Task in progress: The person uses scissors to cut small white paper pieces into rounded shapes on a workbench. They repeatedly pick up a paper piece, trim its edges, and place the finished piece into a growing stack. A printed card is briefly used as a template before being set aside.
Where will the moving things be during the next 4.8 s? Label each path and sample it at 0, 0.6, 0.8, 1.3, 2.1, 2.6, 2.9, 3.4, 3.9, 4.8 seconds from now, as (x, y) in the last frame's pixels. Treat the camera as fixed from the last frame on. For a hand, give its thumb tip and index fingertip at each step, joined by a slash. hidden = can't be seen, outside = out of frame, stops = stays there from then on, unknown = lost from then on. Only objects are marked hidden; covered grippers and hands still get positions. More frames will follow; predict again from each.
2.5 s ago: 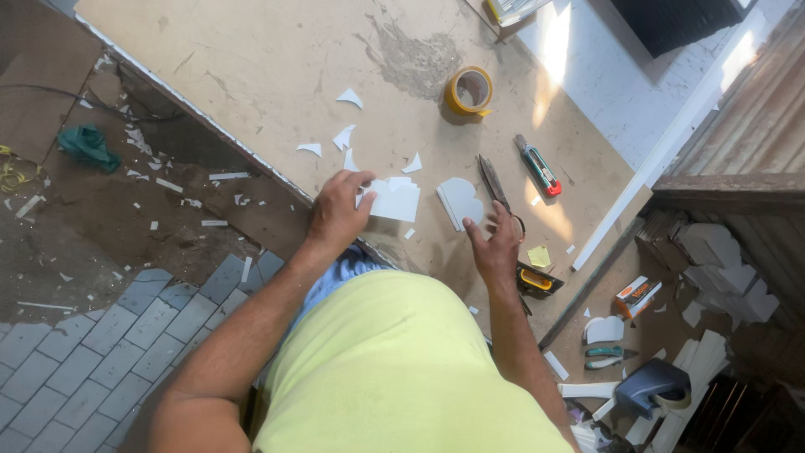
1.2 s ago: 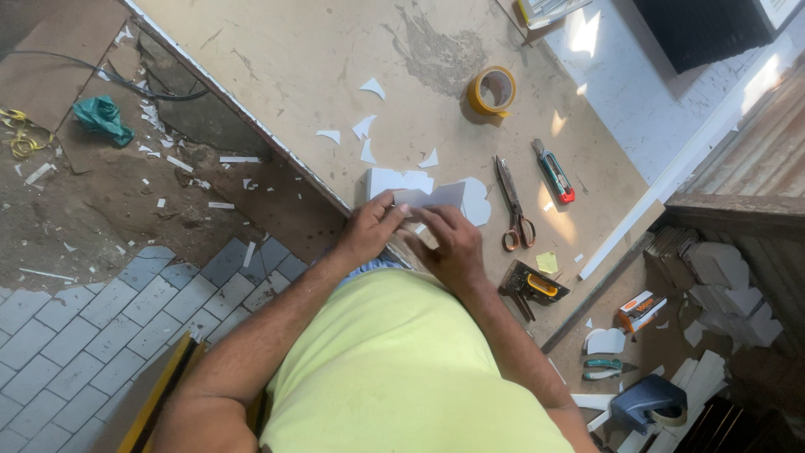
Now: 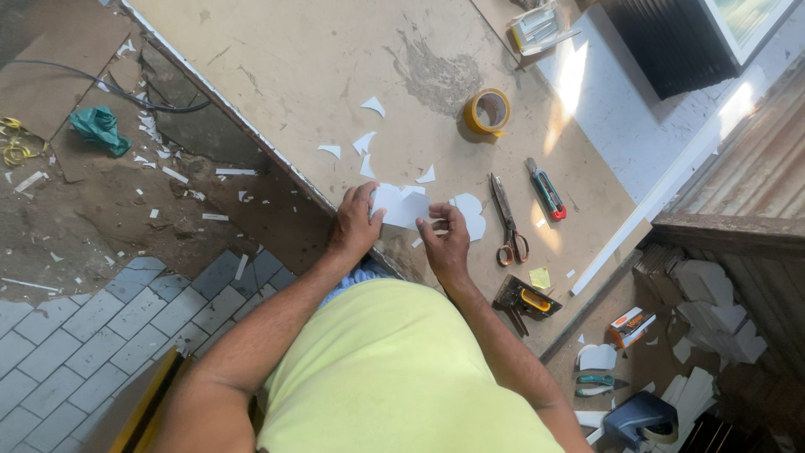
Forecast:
large metal scissors: (507, 223) (507, 223) (507, 223) (507, 223) (507, 223) (507, 223) (507, 223) (522, 217) (511, 224) (485, 273)
printed floral card with white back: (402, 206) (429, 204) (430, 215) (436, 243) (431, 249) (439, 241) (470, 221) (465, 235) (488, 256) (484, 281)
left hand: (383, 211)/(375, 185) (411, 216)/(412, 186) (405, 212)/(412, 192) (412, 243)/(420, 228) (420, 250)/(429, 241) (433, 244)/(428, 223) (471, 214)/(468, 212) (468, 218)/(464, 218) (487, 236)/(488, 230) (489, 260)/(483, 257)
right hand: (420, 222)/(433, 210) (405, 242)/(417, 217) (432, 226)/(442, 213) (450, 250)/(455, 232) (440, 256)/(439, 245) (445, 250)/(448, 239) (462, 247)/(468, 227) (532, 248)/(545, 235) (515, 265)/(508, 260) (477, 330)/(466, 306)

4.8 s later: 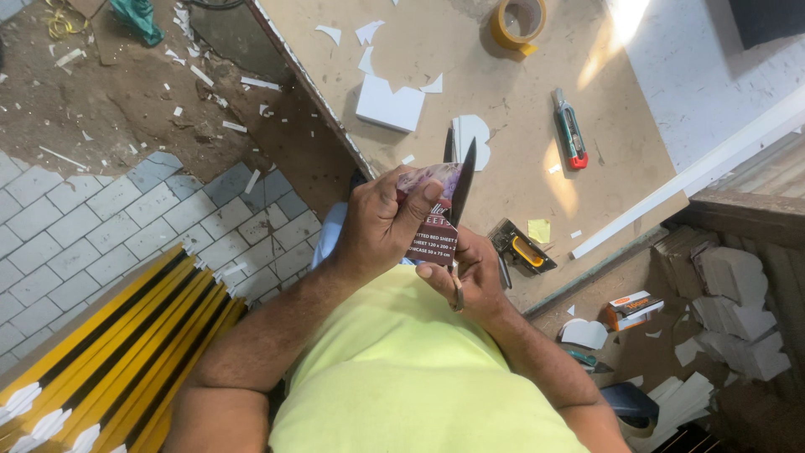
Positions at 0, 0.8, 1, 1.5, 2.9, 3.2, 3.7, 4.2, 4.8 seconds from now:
large metal scissors: (455, 216) (429, 238) (418, 233) (435, 197) (358, 212) (326, 213) (392, 198) (376, 156) (376, 156)
printed floral card with white back: (430, 211) (395, 261) (385, 261) (389, 227) (358, 188) (366, 197) (362, 190) (420, 188) (480, 126)
left hand: (437, 187)/(439, 187) (414, 230)/(422, 235) (403, 234)/(413, 240) (381, 207)/(397, 205) (380, 190)/(388, 174) (389, 206)/(398, 196) (381, 197)/(389, 188) (418, 198)/(415, 190) (372, 128)/(353, 103)
right hand: (421, 270)/(420, 245) (436, 285)/(454, 268) (429, 284)/(460, 276) (423, 253)/(427, 232) (407, 276)/(431, 260) (418, 280)/(438, 260) (431, 248)/(457, 239) (457, 203)/(450, 196) (476, 162)/(517, 134)

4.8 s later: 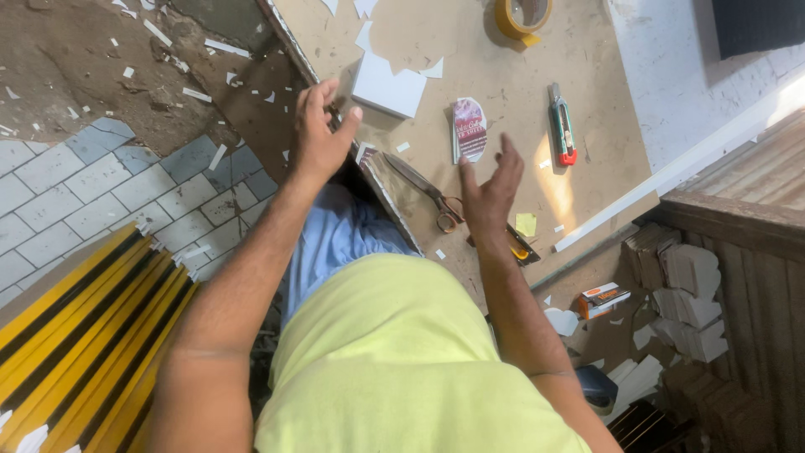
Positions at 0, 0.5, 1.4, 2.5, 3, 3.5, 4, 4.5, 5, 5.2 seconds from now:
stack of notched white paper: (387, 87) (389, 92) (391, 102) (395, 111) (376, 138) (390, 137) (391, 99) (390, 103) (385, 104) (384, 105)
left hand: (355, 114)/(334, 84) (374, 100)/(352, 71) (387, 121)/(357, 93) (384, 124)/(364, 95) (366, 163)/(368, 134) (376, 134)/(353, 80) (376, 117)/(357, 88) stops
right hand: (461, 158)/(504, 134) (404, 103)/(417, 77) (412, 118)/(416, 91) (410, 113)/(412, 107) (368, 189)/(368, 166) (419, 133)/(414, 109) (414, 115)/(437, 97) (402, 127)/(428, 98) (400, 119)/(420, 91) (388, 130)/(418, 98)

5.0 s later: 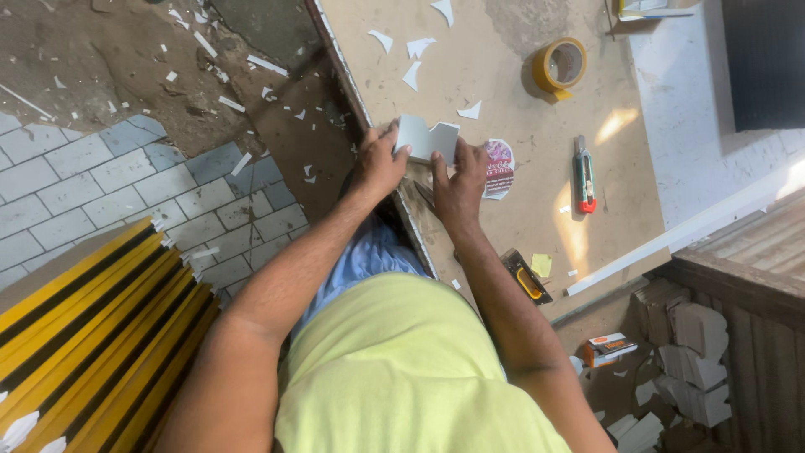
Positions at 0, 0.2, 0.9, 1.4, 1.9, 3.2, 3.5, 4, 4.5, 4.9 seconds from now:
large metal scissors: (425, 198) (425, 198) (425, 198) (425, 198) (425, 198) (463, 233) (446, 256) (422, 257) (424, 272) (422, 275)
white paper piece: hidden hidden hidden hidden (427, 156) (361, 207) (390, 251) (374, 266) (370, 297) (377, 301)
left hand: (408, 149)/(394, 123) (409, 148)/(395, 121) (407, 151)/(386, 114) (410, 149)/(421, 134) (414, 152)/(421, 137) (356, 185)/(359, 174) (385, 228)/(391, 213) (371, 241)/(372, 224) (377, 266)/(384, 256) (386, 278)/(400, 274)
right hand: (435, 156)/(458, 133) (423, 165)/(455, 139) (447, 159)/(462, 132) (441, 164)/(443, 138) (442, 161)/(444, 154) (471, 284)/(468, 276) (438, 335)/(428, 288) (391, 321)/(392, 289) (415, 321)/(433, 306) (418, 326)/(417, 293)

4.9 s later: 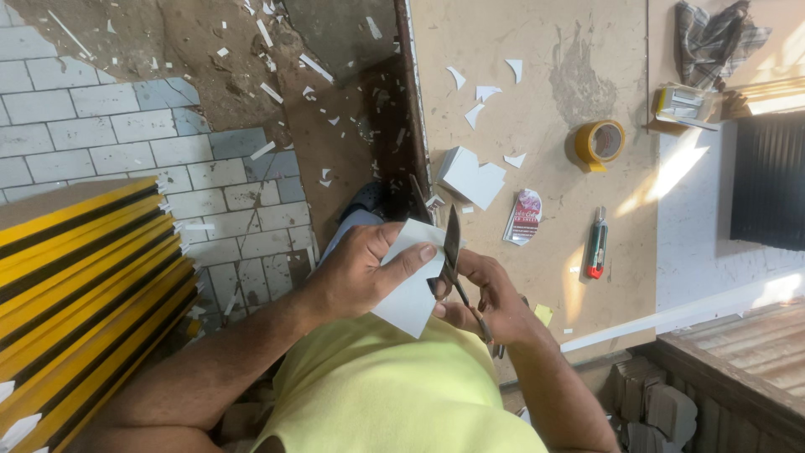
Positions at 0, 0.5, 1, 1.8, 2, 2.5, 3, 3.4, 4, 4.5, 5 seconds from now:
large metal scissors: (449, 269) (483, 265) (511, 255) (504, 126) (529, 122) (542, 134) (513, 143) (500, 157) (503, 162) (491, 159) (489, 290)
white paper piece: (413, 278) (448, 261) (465, 251) (461, 113) (462, 115) (461, 111) (484, 91) (479, 92) (482, 107) (474, 123) (421, 118)
left hand: (428, 256)/(437, 259) (472, 246)/(473, 257) (495, 239)/(495, 252) (486, 105)/(485, 115) (483, 90)/(483, 101) (479, 113)/(483, 113) (509, 95)/(504, 103) (506, 97)/(504, 95) (502, 114)/(506, 115) (485, 129)/(484, 135) (420, 116)/(426, 128)
right hand: (439, 314)/(439, 286) (461, 299)/(458, 280) (477, 291)/(476, 280) (469, 152)/(465, 167) (474, 150)/(468, 154) (477, 168)/(473, 175) (442, 183)/(457, 163) (440, 186)/(448, 170) (450, 203)/(453, 199) (454, 194)/(456, 206) (456, 291)/(458, 311)

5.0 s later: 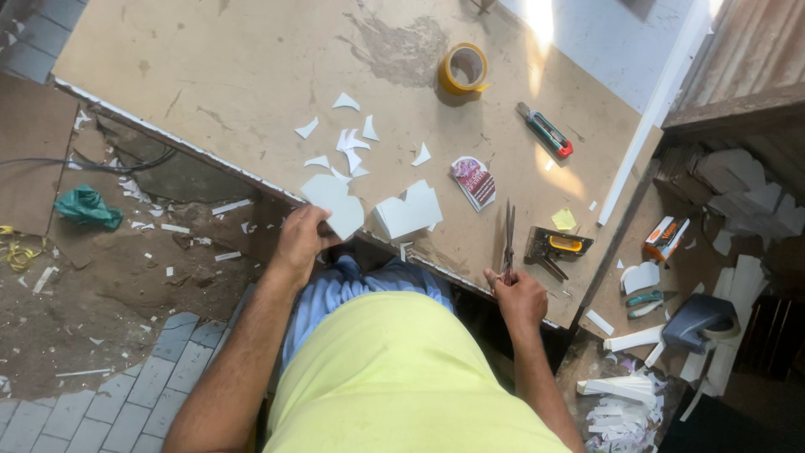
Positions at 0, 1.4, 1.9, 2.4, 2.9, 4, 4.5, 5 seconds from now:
white paper piece: (333, 205) (475, 166) stops
left hand: (330, 209)/(344, 209) outside (390, 235)/(366, 206) (386, 220)/(367, 194) (386, 218)/(366, 193) (385, 219)/(390, 202) (385, 214)/(392, 201) (398, 212)/(393, 186)
right hand: (485, 274)/(501, 285) (421, 218)/(442, 197) (413, 212)/(427, 193) (414, 217)/(434, 197) (410, 228)/(435, 198) (417, 217)/(418, 208) (409, 218)/(406, 201) (415, 217)/(422, 206)

